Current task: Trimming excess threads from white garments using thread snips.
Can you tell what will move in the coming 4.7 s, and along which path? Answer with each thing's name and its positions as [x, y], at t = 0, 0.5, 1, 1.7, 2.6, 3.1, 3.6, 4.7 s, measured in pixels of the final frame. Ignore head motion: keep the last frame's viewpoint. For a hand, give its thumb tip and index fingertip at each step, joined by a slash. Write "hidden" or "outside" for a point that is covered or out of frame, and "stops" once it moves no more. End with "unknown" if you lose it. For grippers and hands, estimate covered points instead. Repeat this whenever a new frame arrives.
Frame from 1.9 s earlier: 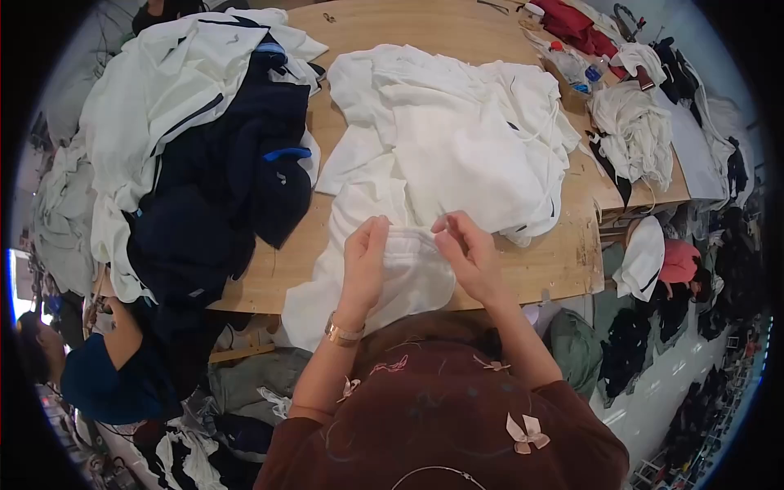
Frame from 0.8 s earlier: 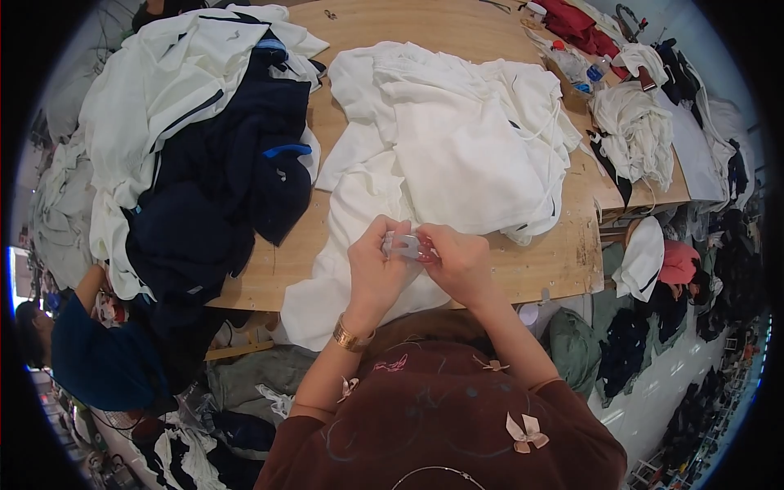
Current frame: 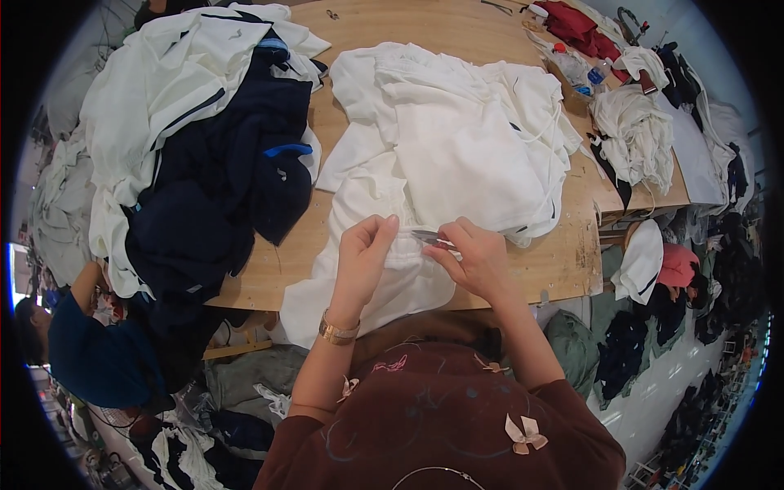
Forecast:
red-handled thread snips: [436, 240] [430, 241] [442, 223] [440, 231] [436, 230] [437, 226] [437, 221] [424, 231]
left hand: [393, 218]/[398, 243] [401, 222]/[399, 249] [403, 222]/[402, 245] [398, 244]/[401, 233] [390, 243]/[387, 238] [396, 238]/[393, 229] [417, 264]/[394, 224] [403, 243]/[388, 213]
right hand: [426, 253]/[447, 241] [423, 256]/[448, 243] [423, 234]/[425, 232] [418, 253]/[416, 246] [418, 248]/[417, 243] [419, 244]/[416, 243] [415, 242]/[409, 241] [414, 239]/[434, 235]

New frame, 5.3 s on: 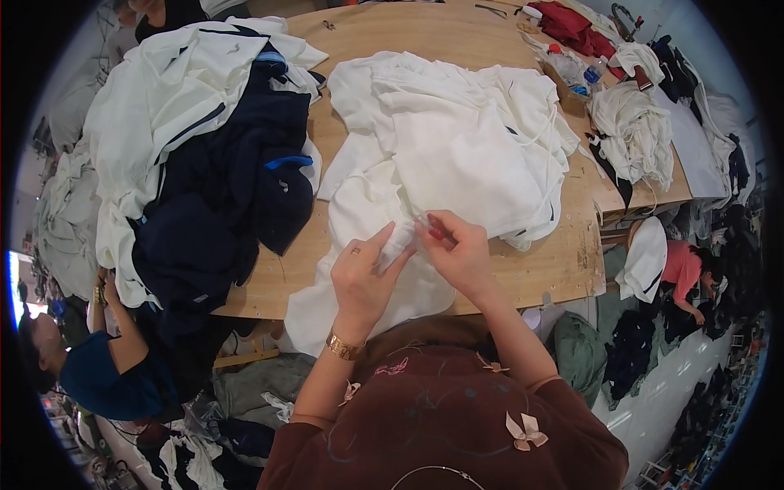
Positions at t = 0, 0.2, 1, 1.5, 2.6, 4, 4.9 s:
red-handled thread snips: [432, 228] [439, 226] [454, 217] [432, 239] [435, 239] [456, 210] [436, 244]
right hand: [419, 230]/[423, 218] [426, 231]/[430, 221] [432, 229]/[433, 232] [421, 248]/[437, 241] [423, 252]/[443, 246] [438, 217]/[439, 214] [425, 253]/[444, 254]

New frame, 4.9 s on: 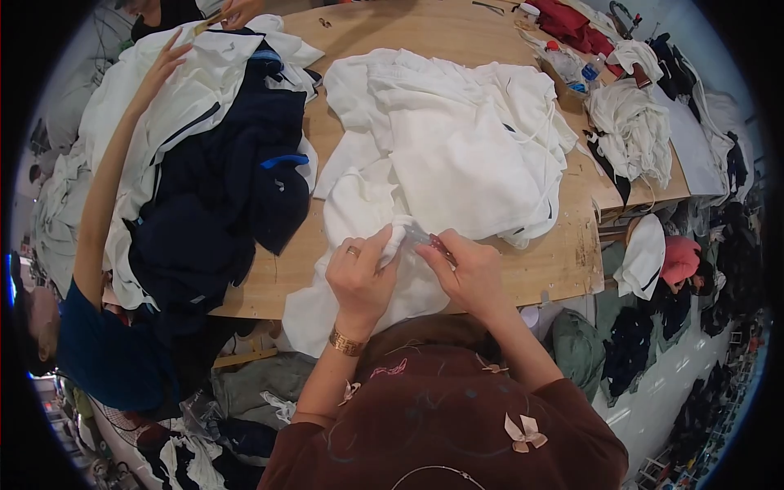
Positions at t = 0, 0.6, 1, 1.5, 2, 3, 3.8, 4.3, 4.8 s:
red-handled thread snips: [434, 243] [444, 226] [423, 225] [426, 224] [425, 228] [454, 214] [434, 234] [450, 223] [429, 235]
left hand: [393, 250]/[389, 228] [397, 245]/[384, 229] [398, 247]/[388, 232] [401, 247]/[389, 231] [401, 248]/[389, 230] [402, 240]/[387, 223] [400, 241]/[385, 222] [400, 243]/[385, 224] [399, 241]/[380, 243]
right hand: [423, 252]/[442, 253] [432, 235]/[443, 239] [421, 233]/[422, 216] [423, 229]/[421, 217] [429, 238]/[426, 216] [438, 224]/[439, 222] [428, 245]/[446, 236] [431, 235]/[446, 228] [418, 244]/[437, 243]

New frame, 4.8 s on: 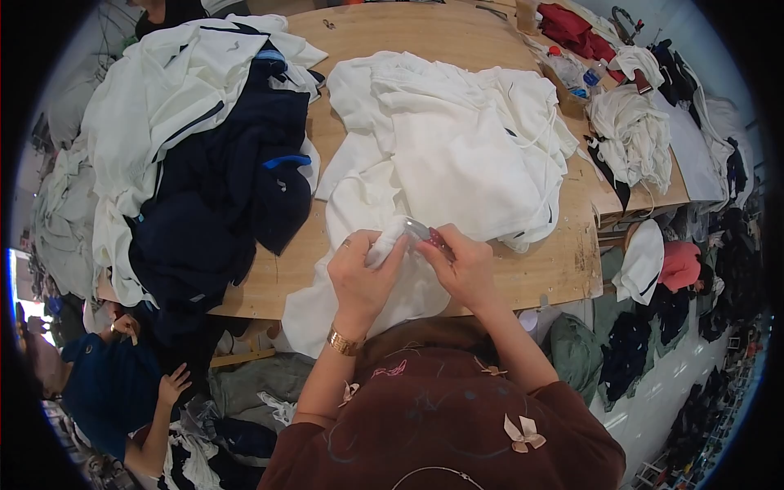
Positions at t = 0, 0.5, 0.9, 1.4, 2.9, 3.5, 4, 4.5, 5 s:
red-handled thread snips: [430, 238] [425, 239] [433, 235] [430, 215] [429, 241] stops
left hand: [400, 243]/[381, 244] [401, 243]/[381, 248] [401, 244]/[383, 247] [398, 249]/[388, 240] [400, 245]/[380, 250] [402, 244]/[383, 242] [398, 244]/[383, 237] [394, 249]/[389, 231] [393, 249]/[389, 231]
right hand: [419, 247]/[438, 245] [414, 248]/[435, 248] [420, 242]/[435, 243] [414, 225]/[411, 219] [417, 250]/[436, 250] stops

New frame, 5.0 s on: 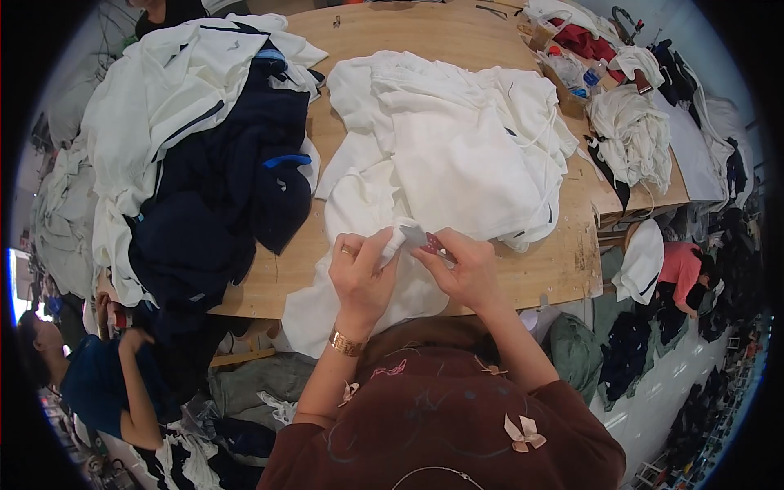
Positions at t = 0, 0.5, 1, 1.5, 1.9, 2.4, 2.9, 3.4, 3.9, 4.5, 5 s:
red-handled thread snips: [428, 241] [432, 243] [430, 241] [443, 212] [443, 208] [439, 214] [410, 230] [413, 205] [405, 218] [394, 232] [436, 216]
left hand: [393, 249]/[389, 230] [399, 244]/[383, 237] [401, 243]/[382, 235] [404, 247]/[386, 233] [394, 240]/[386, 222] [400, 248]/[391, 223] [401, 246]/[394, 227] [403, 239]/[395, 215] [400, 240]/[393, 220] [399, 240]/[393, 219] [392, 232]/[380, 214]
right hand: [419, 252]/[436, 249] [423, 253]/[439, 250] [422, 252]/[438, 249] [422, 222]/[438, 227] [414, 222]/[430, 227] [424, 222]/[437, 217] [419, 237]/[411, 218] [417, 223]/[413, 213] [414, 220]/[408, 207] [414, 232]/[409, 215] [428, 226]/[435, 234]

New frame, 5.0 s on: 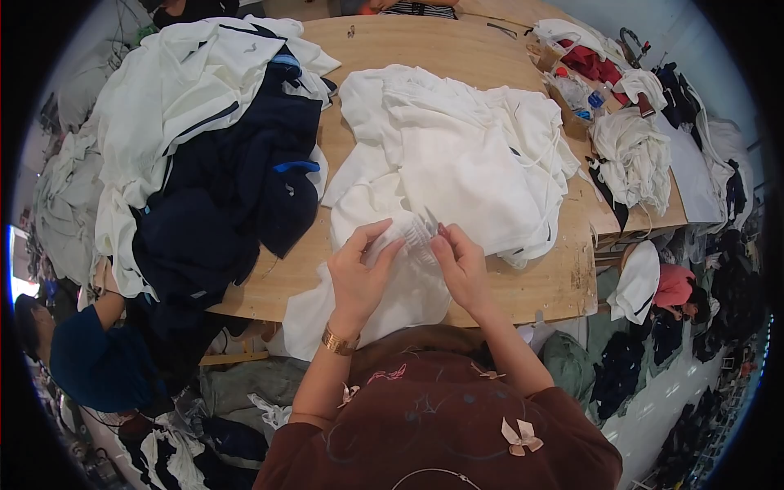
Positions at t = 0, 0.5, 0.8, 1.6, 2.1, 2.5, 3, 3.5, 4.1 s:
red-handled thread snips: [440, 229] [418, 244] [418, 243] [461, 239] [402, 291] [399, 306] [446, 260] [508, 198] [465, 180]
white elastic-waist shorts: [376, 279] [376, 279] [376, 280] [375, 271] [362, 270] [373, 273] [366, 275] [388, 242] [388, 265]
left hand: [396, 243]/[386, 224] [395, 246]/[385, 225] [397, 247]/[387, 226] [347, 232]/[346, 224] [324, 243]/[321, 241] [319, 266]/[317, 287] [414, 273]/[405, 248] [378, 237]/[362, 212] [390, 227]/[382, 195]
right hand: [432, 239]/[438, 247] [412, 257]/[431, 256] [410, 257]/[432, 255] [426, 254]/[450, 257] [386, 297]/[398, 292] [391, 306]/[396, 298] [427, 273]/[435, 274] [465, 213]/[487, 221] [429, 194]/[444, 203]

